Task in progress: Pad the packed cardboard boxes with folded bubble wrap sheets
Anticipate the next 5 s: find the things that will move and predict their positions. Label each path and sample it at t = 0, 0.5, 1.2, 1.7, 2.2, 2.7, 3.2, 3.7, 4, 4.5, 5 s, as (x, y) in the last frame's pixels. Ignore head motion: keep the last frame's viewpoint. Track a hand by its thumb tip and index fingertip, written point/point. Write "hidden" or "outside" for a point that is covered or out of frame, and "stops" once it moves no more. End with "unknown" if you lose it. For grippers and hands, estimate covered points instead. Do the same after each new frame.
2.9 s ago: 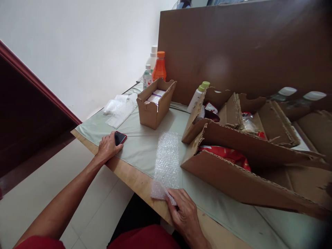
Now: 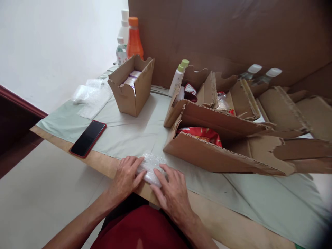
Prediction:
cardboard box with red snack bags: (218, 142) (218, 142) (223, 142) (229, 142) (215, 146) (200, 143) (206, 139) (189, 143) (143, 139) (141, 143) (189, 139)
bubble wrap sheet: (151, 169) (152, 184) (261, 140) (264, 145) (266, 152) stops
left hand: (142, 170)/(144, 161) (151, 186)/(153, 178) (185, 143)/(196, 141) (188, 145)/(200, 143) (192, 150)/(180, 123) (166, 143)/(158, 138) (173, 141)/(164, 125) (152, 150)/(147, 138) (121, 152)/(114, 143) unknown
right hand: (155, 181)/(152, 171) (159, 194)/(161, 175) (246, 144)/(257, 153) (228, 143)/(235, 147) (252, 175)/(253, 152) (255, 174)/(237, 151) (262, 178)/(236, 160) (228, 167)/(215, 150) (178, 138)/(174, 125) (175, 135)/(175, 123) (220, 162)/(220, 154)

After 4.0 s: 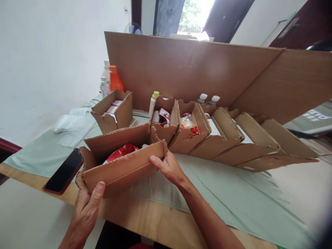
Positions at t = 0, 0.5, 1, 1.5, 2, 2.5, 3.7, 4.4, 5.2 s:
cardboard box with red snack bags: (122, 161) (122, 165) (162, 155) (196, 151) (147, 163) (117, 158) (136, 117) stops
cardboard box with white and purple packs: (114, 112) (114, 112) (114, 112) (114, 112) (114, 112) (114, 112) (114, 112) (114, 112) (111, 149)
right hand: (151, 156)/(150, 144) (150, 154)/(151, 142) (186, 173)/(188, 165) (218, 187)/(219, 182) (177, 183)/(176, 177) (142, 144)/(148, 132) (143, 157)/(139, 156) (140, 157)/(136, 157) (125, 182)/(139, 158)

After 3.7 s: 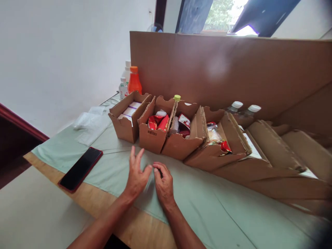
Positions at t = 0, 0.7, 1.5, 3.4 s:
cardboard box with white and purple packs: (130, 117) (130, 117) (123, 158) (196, 183)
bubble wrap sheet: (86, 121) (86, 121) (86, 121) (108, 168)
left hand: (148, 161)/(143, 147) (127, 144)/(128, 149) (92, 160)/(96, 146) (95, 154)/(101, 153)
right hand: (156, 168)/(151, 166) (153, 168)/(148, 166) (135, 197)/(153, 172) unknown

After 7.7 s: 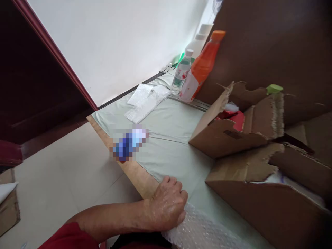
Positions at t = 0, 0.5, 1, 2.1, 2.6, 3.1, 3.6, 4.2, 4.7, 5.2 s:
bubble wrap sheet: (202, 232) (196, 204) (242, 245) outside (203, 247) (202, 218) (193, 200) (196, 207) (192, 221) (196, 208)
left hand: (185, 213)/(179, 201) (193, 205)/(197, 191) (187, 183)/(198, 174) (184, 202)/(176, 196) (191, 167)/(195, 151) outside/(192, 240) (177, 210)/(183, 189) (178, 238)/(195, 243) (180, 245)/(193, 228) (174, 220)/(175, 187)

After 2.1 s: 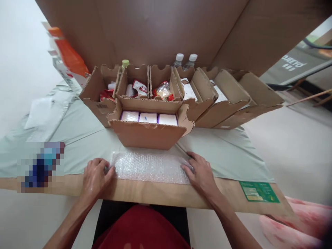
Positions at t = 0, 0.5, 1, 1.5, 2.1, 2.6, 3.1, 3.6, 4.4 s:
bubble wrap sheet: (149, 167) (123, 180) (107, 166) (112, 160) (111, 163) (111, 173) (102, 164) (107, 160) (113, 162)
left hand: (111, 166)/(109, 168) (99, 141)/(99, 129) (102, 205)/(108, 182) (106, 175)/(104, 159) (106, 190)/(113, 182) (103, 193)/(105, 176) (94, 183)/(87, 163) (106, 178)/(108, 170) (99, 151)/(97, 153)
right hand: (183, 163)/(185, 166) (142, 213)/(142, 184) (127, 183)/(122, 176) (126, 183)/(118, 181) (125, 182)/(118, 185) (124, 174)/(119, 169) (109, 151)/(108, 156) (107, 146)/(101, 143) (130, 168)/(121, 171)

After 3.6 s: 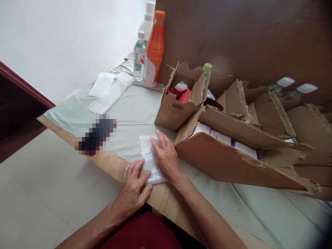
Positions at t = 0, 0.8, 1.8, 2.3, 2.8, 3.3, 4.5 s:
bubble wrap sheet: (153, 160) (157, 166) (177, 188) (181, 195) (267, 205) (250, 147) (259, 154)
left hand: (148, 180)/(151, 172) (146, 147)/(144, 148) (157, 169)/(157, 162) (162, 182)/(160, 169) (212, 183)/(228, 201) (220, 130)/(222, 137) (244, 140)/(227, 145)
right hand: (156, 147)/(150, 140) (175, 183)/(166, 181) (213, 204)/(211, 197) (211, 209)/(211, 193) unknown

